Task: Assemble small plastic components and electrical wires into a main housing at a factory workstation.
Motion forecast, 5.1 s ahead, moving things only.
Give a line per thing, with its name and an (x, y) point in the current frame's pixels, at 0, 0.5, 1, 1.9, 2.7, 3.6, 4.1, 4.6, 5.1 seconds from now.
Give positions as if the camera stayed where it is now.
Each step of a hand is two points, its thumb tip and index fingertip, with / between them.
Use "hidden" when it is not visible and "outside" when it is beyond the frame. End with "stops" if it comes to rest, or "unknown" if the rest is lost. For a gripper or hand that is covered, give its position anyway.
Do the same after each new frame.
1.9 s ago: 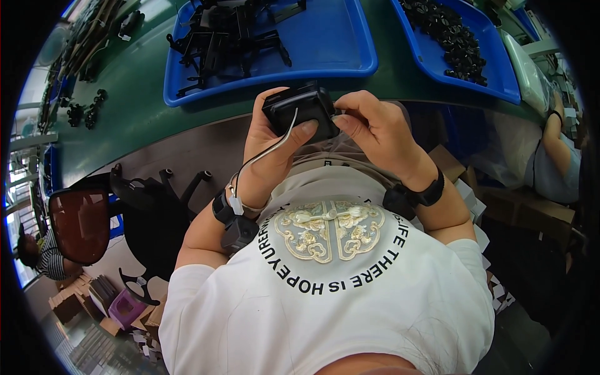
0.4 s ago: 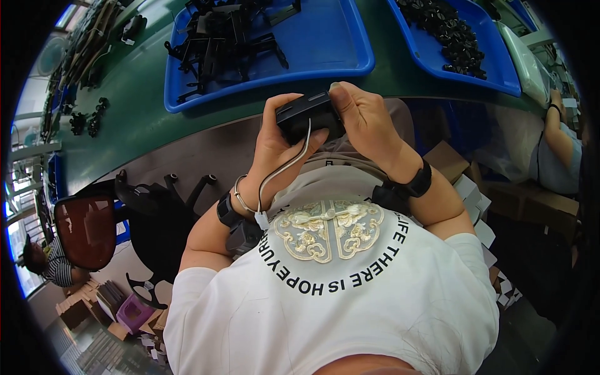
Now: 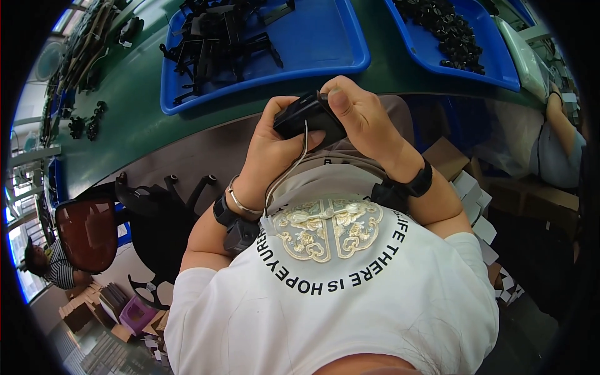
black housing with white wire: (309, 119) (302, 115) (292, 106) (275, 97) (275, 99) (276, 98) (303, 106) (325, 130) (316, 140)
black knob screw: hidden (310, 89) (295, 82) (282, 74) (281, 75) (277, 74) (308, 83) hidden hidden
left hand: (320, 135)/(304, 104) (304, 123)/(290, 100) (296, 119)/(275, 97) (286, 112)/(260, 93) (288, 111)/(260, 90) (287, 105)/(264, 88) (306, 115)/(296, 96) (309, 155)/(302, 92) (314, 167)/(309, 124)
right hand: (332, 91)/(325, 104) (346, 105)/(332, 82) (336, 133)/(331, 79) (344, 165)/(308, 99) (328, 127)/(314, 66) (325, 126)/(312, 61) (319, 109)/(311, 83) (336, 121)/(326, 91) (331, 141)/(317, 100)

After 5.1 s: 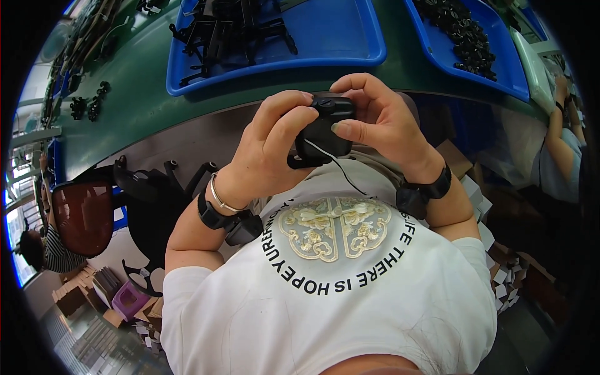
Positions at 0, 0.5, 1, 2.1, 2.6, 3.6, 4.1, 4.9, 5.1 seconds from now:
black housing with white wire: (325, 128) (315, 122) (319, 120) (337, 131) (329, 80) (331, 71) (314, 44) outside outside
left hand: (320, 156)/(320, 110) (311, 136)/(311, 97) (313, 135)/(315, 97) (325, 154)/(331, 78) (290, 67)/(314, 48) (292, 65)/(303, 41) (261, 56)/(269, 18) (120, 47)/(124, 32) (123, 31)/(129, 20)
right hand: (340, 131)/(328, 89) (334, 135)/(328, 81) (333, 142)/(330, 81) (357, 88)/(332, 79) (377, 72)/(357, 47) (373, 55)/(350, 43) (363, 27)/(336, 13) outside outside

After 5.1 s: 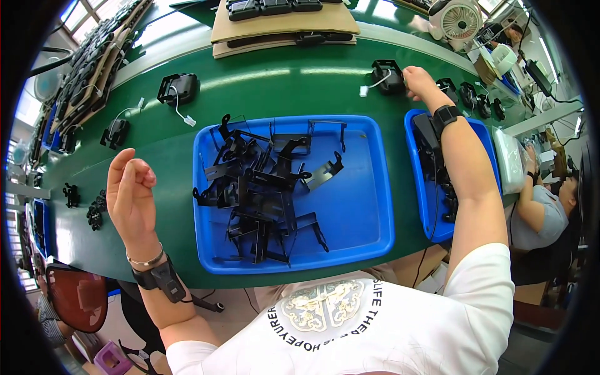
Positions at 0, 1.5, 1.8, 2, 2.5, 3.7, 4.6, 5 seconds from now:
black housing with white wire: (312, 38) (306, 32) (312, 44) (314, 45) (330, 113) (309, 279) (325, 279) (307, 273)
black U-shaped metal bracket: hidden hidden hidden hidden hidden (388, 249) (342, 294) (324, 297)
left hand: (130, 172)/(133, 152) (169, 164)/(164, 151) (170, 161)/(164, 148) (170, 155)/(166, 146) (151, 175)/(154, 162) (294, 284)/(301, 262) (323, 280)/(316, 262) (323, 287)/(302, 256)
right hand: (398, 69)/(399, 74) (293, 35)/(330, 36) (306, 44)/(313, 44) (314, 41)/(316, 41) (349, 115)/(341, 109) (391, 236)/(388, 225) (348, 267)/(340, 258) (335, 270)/(331, 256)

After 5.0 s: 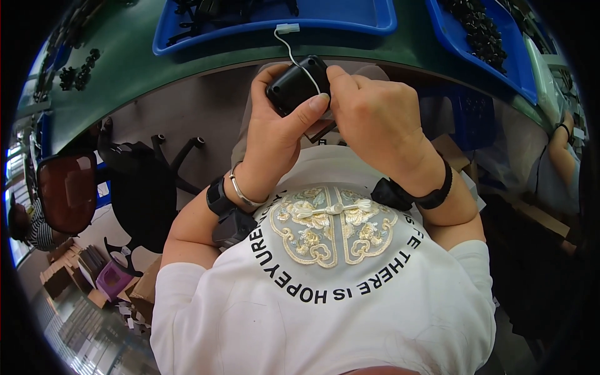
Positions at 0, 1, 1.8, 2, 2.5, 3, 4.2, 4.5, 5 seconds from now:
black housing with white wire: (298, 87) (311, 111) (313, 112) (313, 117) (313, 119) (315, 121) (315, 101) stops
black U-shaped metal bracket: (321, 131) (317, 150) (318, 155) (315, 162) (315, 164) (320, 165) (328, 144) stops
black knob screw: hidden (468, 15) (395, 126) (374, 122) (366, 122) (354, 129) (357, 108) (354, 105) (354, 103)
left hand: (319, 100)/(295, 69) (306, 122)/(296, 82) (308, 122)/(302, 81) (306, 126)/(305, 85) (308, 128)/(308, 88) (318, 133)/(312, 92) (330, 123)/(307, 75) (324, 115)/(304, 74) (313, 103)/(305, 72)
right hand: (341, 92)/(335, 69) (468, 18)/(467, 8) (403, 136)/(393, 119) (375, 135)/(367, 117) (362, 140)/(371, 111) (350, 143)/(360, 120) (359, 114)/(363, 112) (363, 108)/(363, 102) (358, 101)/(358, 90)

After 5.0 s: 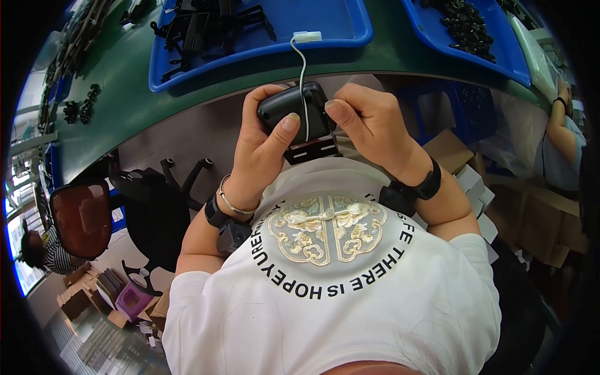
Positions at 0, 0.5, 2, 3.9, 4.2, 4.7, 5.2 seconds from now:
black housing with white wire: (293, 112) (294, 108) (311, 115) (284, 101) (278, 100) (271, 97) (271, 96)
black U-shaped metal bracket: (311, 150) (311, 145) (319, 151) (314, 118) (308, 125) (305, 120) (305, 111)
black knob screw: (331, 112) (329, 105) (340, 97) (308, 83) (298, 88) (294, 85) (297, 81)
left hand: (292, 117)/(284, 90) (293, 113)/(284, 89) (310, 119)/(309, 99) (294, 113)/(273, 93) (294, 111)/(270, 94) (292, 111)/(267, 96) (287, 109)/(262, 91)
right hand: (333, 109)/(334, 99) (341, 101)/(339, 96) (352, 90)/(331, 79) (323, 169)/(300, 101) (326, 158)/(306, 91) (323, 129)/(311, 74) (307, 137)/(298, 83)

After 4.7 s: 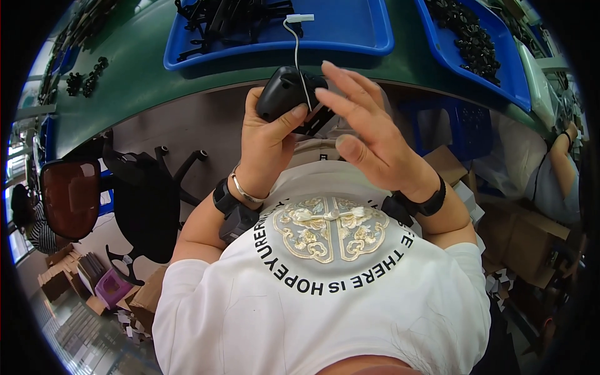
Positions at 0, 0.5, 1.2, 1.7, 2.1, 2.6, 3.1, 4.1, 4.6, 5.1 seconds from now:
black housing with white wire: (287, 94) (286, 92) (286, 89) (303, 99) (311, 111) (303, 110) (317, 136) (296, 122) (301, 126) (305, 124)
black U-shaped metal bracket: (317, 120) (319, 112) (320, 114) (325, 134) (336, 137) (336, 149) (337, 162) (312, 98) (307, 95) (307, 95)
black knob screw: (314, 83) (314, 81) (311, 79) (330, 89) (321, 97) (311, 99) (323, 116) hidden hidden hidden
left hand: (305, 110)/(282, 92) (301, 107)/(278, 87) (304, 105)/(280, 84) (310, 112)/(297, 92) (331, 132)/(313, 104) (323, 130)/(306, 101) (311, 141)/(315, 110) (283, 106)/(281, 82) (287, 108)/(285, 95) (286, 105)/(287, 92)
right hand: (337, 130)/(331, 76) (321, 136)/(317, 83) (334, 139)/(323, 72) (335, 115)/(333, 79) (339, 116)/(338, 90) (338, 117)/(340, 84) (433, 21)/(427, 9) (341, 140)/(333, 124) (335, 139)/(336, 121) (331, 142)/(336, 126)

